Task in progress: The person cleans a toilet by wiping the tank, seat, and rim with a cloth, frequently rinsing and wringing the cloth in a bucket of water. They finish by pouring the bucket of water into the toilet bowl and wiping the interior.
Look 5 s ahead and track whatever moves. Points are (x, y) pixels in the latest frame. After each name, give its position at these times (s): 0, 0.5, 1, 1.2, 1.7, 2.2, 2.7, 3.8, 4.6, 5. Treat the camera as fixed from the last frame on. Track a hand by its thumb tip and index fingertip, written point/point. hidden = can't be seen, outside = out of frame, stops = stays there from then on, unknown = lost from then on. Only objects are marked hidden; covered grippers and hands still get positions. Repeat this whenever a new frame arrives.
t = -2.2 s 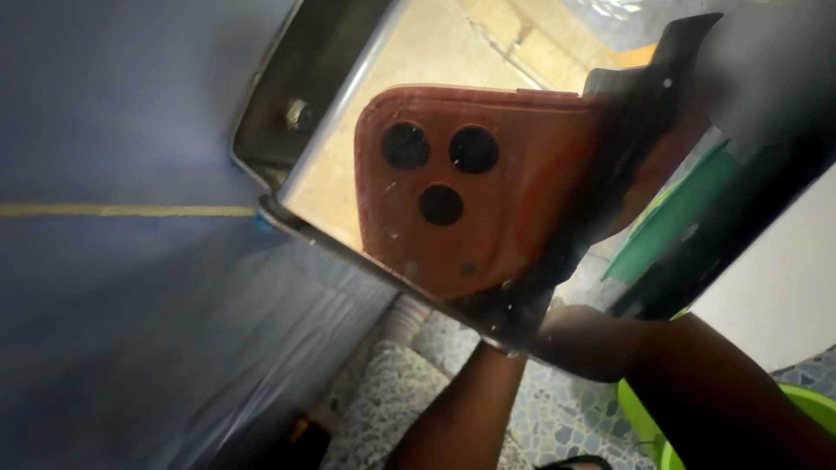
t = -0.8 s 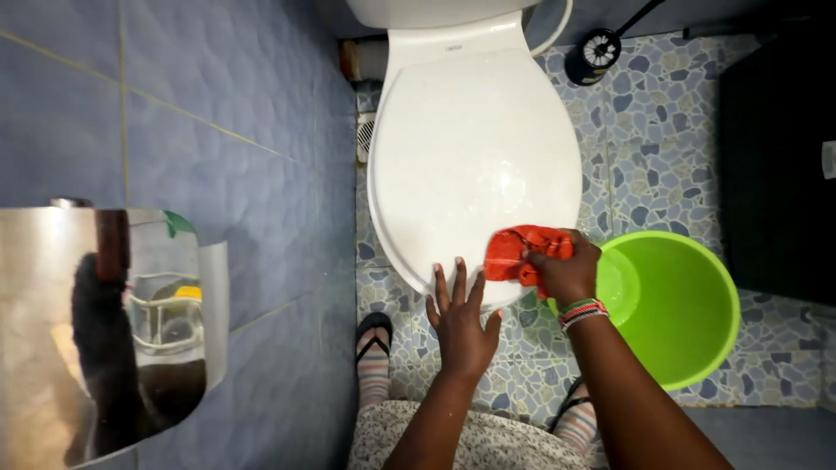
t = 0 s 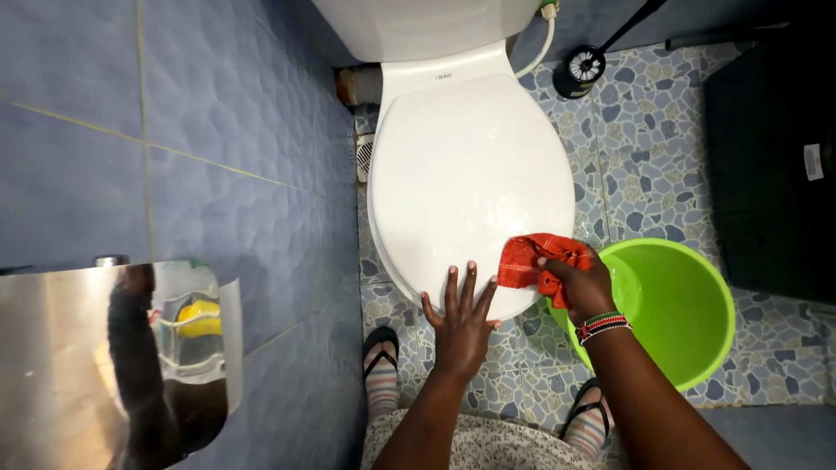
red cleaning cloth: (538, 262) (563, 233) (578, 22) outside outside (646, 129) (620, 325) (566, 312) (559, 225) outside
white toilet lid and seat: (472, 196) (472, 191) (453, 78) (473, 10) outside (506, 5) stops
left hand: (494, 320)/(495, 280) (497, 292)/(507, 269) (488, 16)/outside outside outside (621, 81)/(618, 44) (605, 307)/(614, 289) (569, 292)/(608, 265) (518, 189)/(540, 182) (380, 63)/(381, 43)
right hand: (542, 262)/(555, 244) (564, 240)/(582, 209) (514, 29)/outside outside outside (629, 119)/(647, 99) (616, 326)/(623, 308) (568, 324)/(556, 304) (568, 215)/(555, 212) (424, 1)/outside

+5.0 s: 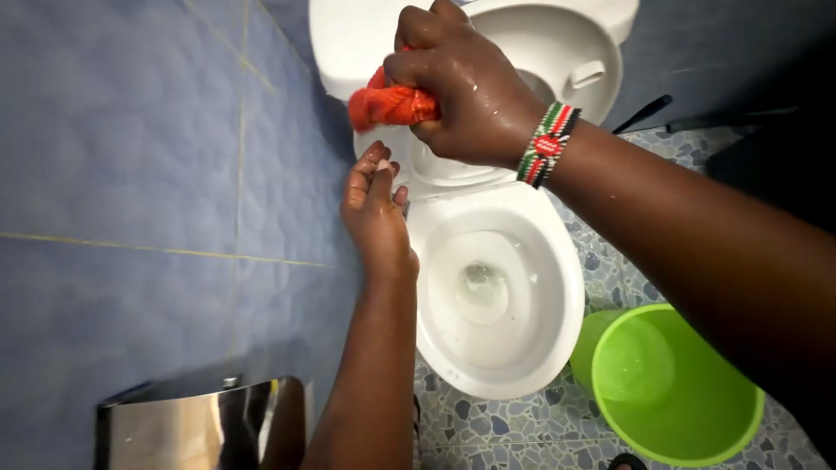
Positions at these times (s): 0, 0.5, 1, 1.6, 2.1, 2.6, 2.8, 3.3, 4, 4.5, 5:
red cleaning cloth: (396, 103) (463, 125) (618, 282) (697, 374) (598, 362) (653, 385) (620, 367) (628, 349) (690, 350) (620, 31) (642, 114)
left hand: (385, 164)/(384, 145) (431, 178)/(436, 168) (606, 277)/(587, 256) (691, 381)/(681, 361) (609, 337)/(652, 307) (609, 340)/(646, 315) (610, 340)/(637, 312) (613, 341)/(639, 315) (621, 295)/(658, 277) (592, 89)/(596, 60) (568, 164)/(561, 126)
right hand: (413, 117)/(401, 98) (486, 167)/(464, 158) (649, 316)/(637, 281) (718, 400)/(719, 371) (615, 407)/(605, 386) (592, 347)/(601, 334) (595, 370)/(615, 359) (633, 389)/(602, 348) (701, 353)/(667, 338) (605, 51)/(644, 10) (651, 103)/(683, 78)

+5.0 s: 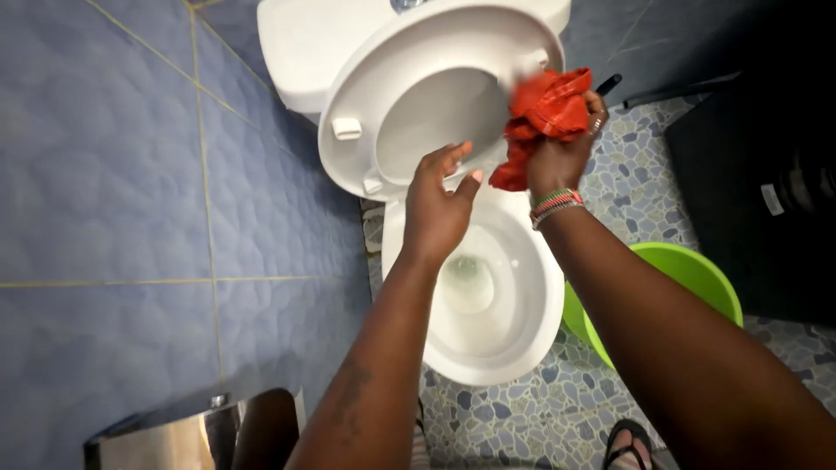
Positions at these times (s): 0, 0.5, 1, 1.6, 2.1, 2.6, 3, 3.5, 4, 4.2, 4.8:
red cleaning cloth: (543, 120) (624, 287) (658, 311) (617, 321) (613, 307) (665, 305) (515, 137) (401, 189) (544, 167) (582, 232) (730, 320)
left hand: (478, 173)/(469, 140) (596, 279)/(594, 256) (632, 310)/(629, 265) (605, 299)/(625, 255) (603, 298)/(622, 255) (602, 280)/(616, 264) (463, 182)/(439, 154) (398, 237)/(384, 215) (473, 263)/(465, 244) (543, 267)/(533, 250) (691, 312)/(685, 287)
right hand: (549, 111)/(572, 87) (645, 288)/(642, 267) (681, 314)/(664, 310) (584, 324)/(586, 310) (594, 324)/(597, 298) (690, 303)/(649, 285) (528, 158)/(533, 100) (403, 227)/(385, 214) (539, 216)/(523, 202) (596, 266)/(571, 252) (735, 335)/(740, 313)

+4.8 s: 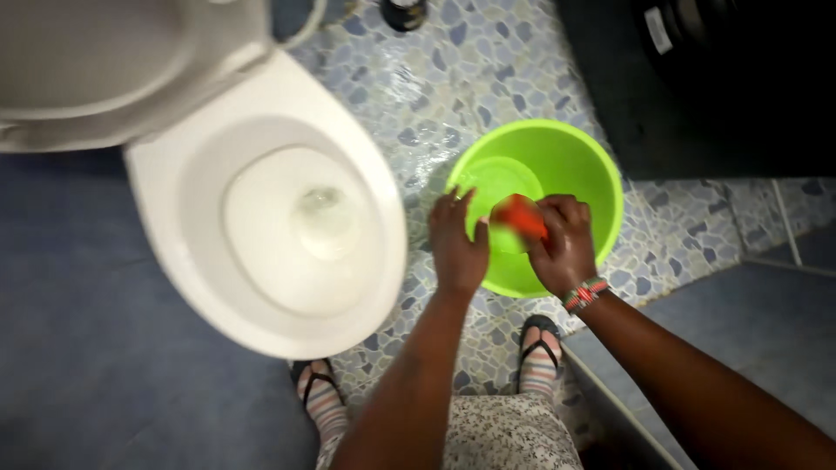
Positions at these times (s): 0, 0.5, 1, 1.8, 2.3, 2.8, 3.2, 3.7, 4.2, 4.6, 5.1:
red cleaning cloth: (521, 219) (501, 210) (496, 201) (356, 136) (332, 156) (382, 312) (284, 323) (184, 217) (140, 200) (200, 123) (173, 142)
left hand: (482, 219)/(473, 191) (446, 227)/(457, 174) (454, 226)/(460, 175) (317, 169)/(332, 144) (353, 193)/(350, 172) (372, 360)/(372, 338) (261, 372)/(269, 355) (130, 290)/(124, 262) (145, 286)/(142, 260) (207, 262)/(171, 233) (209, 271)/(156, 236)
right hand: (527, 235)/(528, 211) (516, 210)/(514, 195) (494, 227)/(484, 201) (349, 164)/(345, 134) (351, 185)/(322, 155) (379, 345)/(366, 306) (279, 365)/(274, 329) (175, 250)/(169, 208) (148, 208)/(116, 187) (228, 136)/(201, 109) (196, 135)/(190, 125)

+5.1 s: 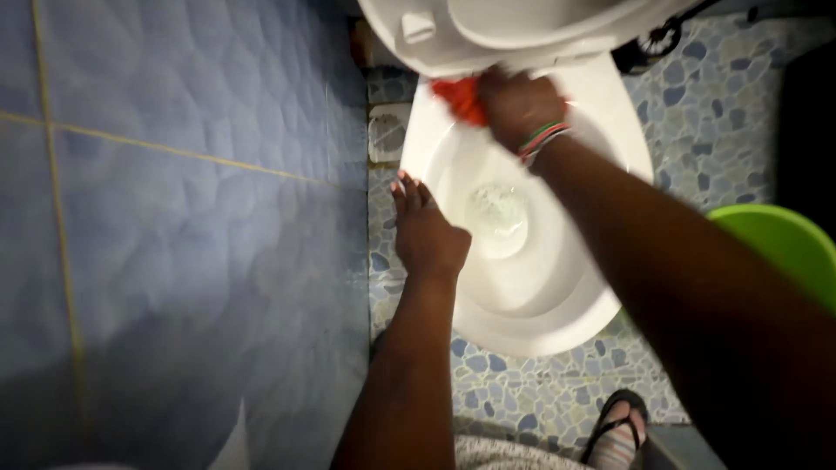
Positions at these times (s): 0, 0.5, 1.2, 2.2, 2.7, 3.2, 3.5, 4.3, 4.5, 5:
red cleaning cloth: (470, 99) (414, 102) (599, 138) (721, 285) (639, 278) (664, 283) (632, 269) (797, 273) (722, 136) outside
left hand: (445, 229)/(411, 177) (444, 232)/(410, 176) (513, 242)/(497, 193) (714, 270)/(730, 230) (672, 263)/(724, 215) (670, 263)/(716, 214) (668, 263)/(708, 217) (707, 256)/(708, 236) (673, 130)/(672, 113) outside
right hand: (499, 101)/(496, 90) (435, 112)/(431, 99) (603, 183)/(623, 135) (715, 319)/(738, 277) (641, 272)/(630, 264) (621, 298)/(635, 265) (629, 298)/(605, 274) outside/(790, 197) (749, 138)/(753, 102) outside

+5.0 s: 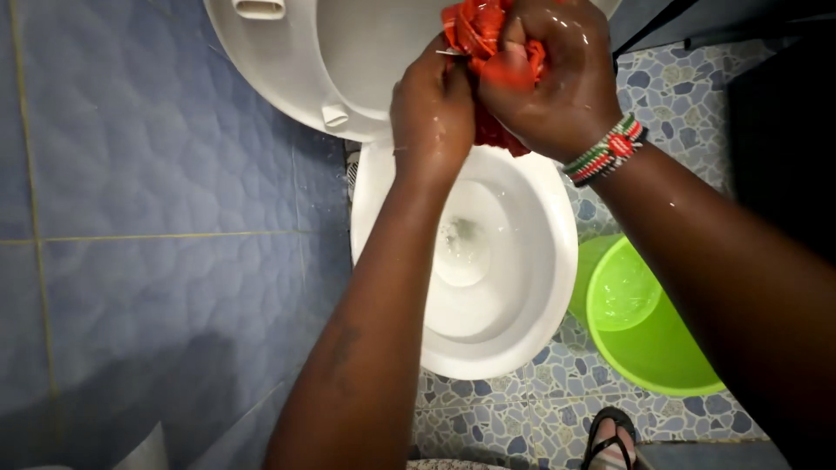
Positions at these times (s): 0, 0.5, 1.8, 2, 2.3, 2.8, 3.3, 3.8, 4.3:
red cleaning cloth: (491, 59) (657, 229) (634, 305) (619, 306) (626, 305) (606, 325) (643, 437) (429, 317) (522, 398)
left hand: (458, 56)/(472, 43) (617, 215)/(630, 194) (623, 303)/(658, 261) (648, 289)/(631, 252) (644, 306)/(635, 259) (640, 299)/(654, 267) (568, 395)/(599, 359) (427, 326)/(431, 309) (483, 376)/(486, 362)
right hand: (493, 76)/(525, 65) (700, 256)/(700, 205) (641, 298)/(639, 278) (584, 319)/(586, 293) (614, 346)/(593, 321) (615, 311)/(593, 302) (670, 436)/(621, 400) (421, 348)/(429, 357) (527, 404)/(524, 391)

